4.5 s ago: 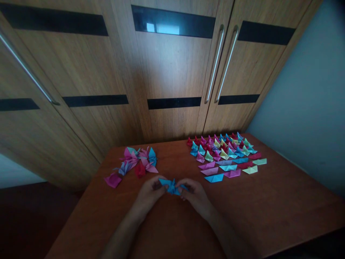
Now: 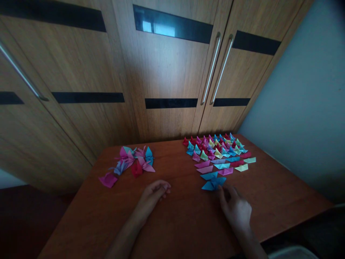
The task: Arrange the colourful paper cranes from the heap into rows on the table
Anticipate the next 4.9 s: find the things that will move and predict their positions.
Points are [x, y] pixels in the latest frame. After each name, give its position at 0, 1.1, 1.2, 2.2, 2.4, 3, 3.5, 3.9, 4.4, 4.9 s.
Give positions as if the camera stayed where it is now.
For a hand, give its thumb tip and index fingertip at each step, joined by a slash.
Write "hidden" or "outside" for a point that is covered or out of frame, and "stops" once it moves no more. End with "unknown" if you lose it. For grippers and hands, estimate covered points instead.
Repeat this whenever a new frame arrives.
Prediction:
red paper crane: [137, 169] [137, 169] [130, 170] [169, 183] stops
left hand: [167, 185]/[170, 187] [137, 175]/[138, 177] [132, 178]/[132, 180] [165, 183]/[167, 188] [167, 183]/[167, 190] [166, 184]/[166, 191] [158, 184]/[157, 189] [157, 185]/[157, 191] [157, 187]/[158, 190] [157, 183]/[152, 190]
right hand: [221, 189]/[223, 192] [162, 183]/[164, 191] [162, 182]/[164, 191] [173, 180]/[172, 182] [172, 181]/[171, 187] [176, 179]/[175, 184] [181, 177]/[180, 181] [183, 177]/[182, 181] stops

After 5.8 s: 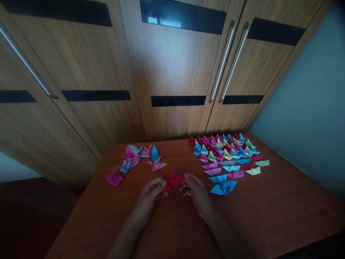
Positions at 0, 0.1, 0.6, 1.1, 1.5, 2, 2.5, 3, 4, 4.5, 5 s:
red paper crane: [174, 182] [173, 183] [173, 182] [176, 182] [177, 182] [176, 184] [175, 185] [175, 190] [176, 179] [245, 185] [246, 189]
left hand: [166, 182]/[165, 192] [165, 180]/[168, 192] [173, 185]/[173, 179] [172, 184]/[175, 181] [171, 184]/[173, 186] [167, 184]/[165, 182] [169, 184]/[168, 184] [169, 186]/[170, 186] [166, 179]/[167, 181] [165, 180]/[168, 183] [167, 181]/[170, 184]
right hand: [186, 175]/[183, 182] [184, 177]/[182, 181] [184, 177]/[182, 180] [184, 178]/[180, 179] [186, 177]/[184, 180] [187, 180]/[182, 180] [183, 182]/[177, 183] [182, 184]/[173, 183] [182, 183]/[182, 186] [252, 197]/[254, 197] [252, 195]/[253, 194]

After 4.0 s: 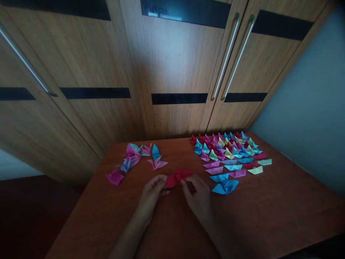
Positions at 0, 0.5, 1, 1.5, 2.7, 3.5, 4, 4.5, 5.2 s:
red paper crane: [177, 178] [248, 185] [248, 189] [246, 181] stops
light pink paper crane: [157, 164] [157, 164] [157, 164] [157, 164] [157, 164] [157, 164] [157, 164] [156, 165] [169, 174]
left hand: [167, 178]/[168, 180] [166, 179]/[169, 182] [168, 180]/[172, 183] [167, 179]/[172, 183] [167, 179]/[171, 184] [167, 180]/[171, 184] [167, 179]/[170, 183] [152, 165]/[149, 168] [164, 176]/[166, 177]
right hand: [183, 182]/[183, 185] [255, 197]/[257, 197] [255, 194]/[255, 193] [249, 187]/[250, 186] [248, 186]/[251, 186] [248, 186]/[249, 187] [226, 185]/[225, 183] [172, 172]/[170, 175] [175, 170]/[169, 170]

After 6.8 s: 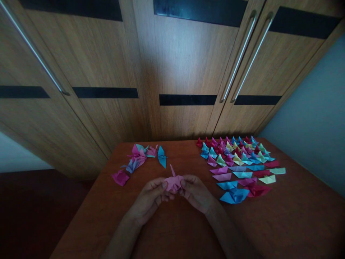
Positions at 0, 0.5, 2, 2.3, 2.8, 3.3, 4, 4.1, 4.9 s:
light pink paper crane: [174, 184] [178, 167] [172, 180] [172, 181] [174, 181] [172, 177] [169, 174] [170, 174] [175, 174]
left hand: [169, 185]/[172, 186] [167, 176]/[171, 176] [166, 181]/[166, 179] [166, 181]/[165, 180] [165, 181]/[168, 180] [164, 180]/[166, 175] [160, 177]/[163, 172] [161, 177]/[163, 172] [169, 180]/[170, 174]
right hand: [181, 183]/[177, 183] [180, 174]/[179, 174] [182, 176]/[180, 181] [183, 177]/[182, 182] [185, 175]/[183, 180] [184, 176]/[180, 174] [186, 175]/[184, 174] [178, 182]/[178, 181] [184, 177]/[182, 181]

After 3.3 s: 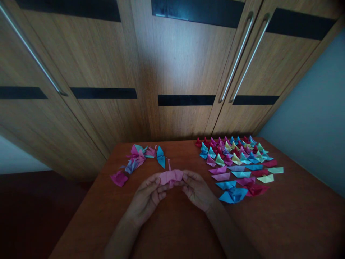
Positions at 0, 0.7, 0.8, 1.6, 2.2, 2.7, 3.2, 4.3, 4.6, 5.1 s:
light pink paper crane: [171, 177] [168, 174] [169, 174] [174, 175] [171, 178] [173, 177] [193, 181] [277, 190] [275, 188] [275, 186]
left hand: [163, 181]/[165, 176] [159, 177]/[161, 173] [159, 178]/[162, 173] [168, 181]/[169, 174] [171, 182]/[172, 176] [170, 182]/[171, 175] [164, 176]/[170, 178] [173, 184]/[176, 184] stops
right hand: [183, 176]/[179, 174] [185, 176]/[182, 175] [177, 183]/[177, 182] [182, 178]/[180, 181] [178, 183]/[177, 187] [179, 181]/[179, 186] [201, 190]/[199, 190] [281, 198]/[283, 197] [280, 196]/[282, 196] [278, 194]/[280, 193]

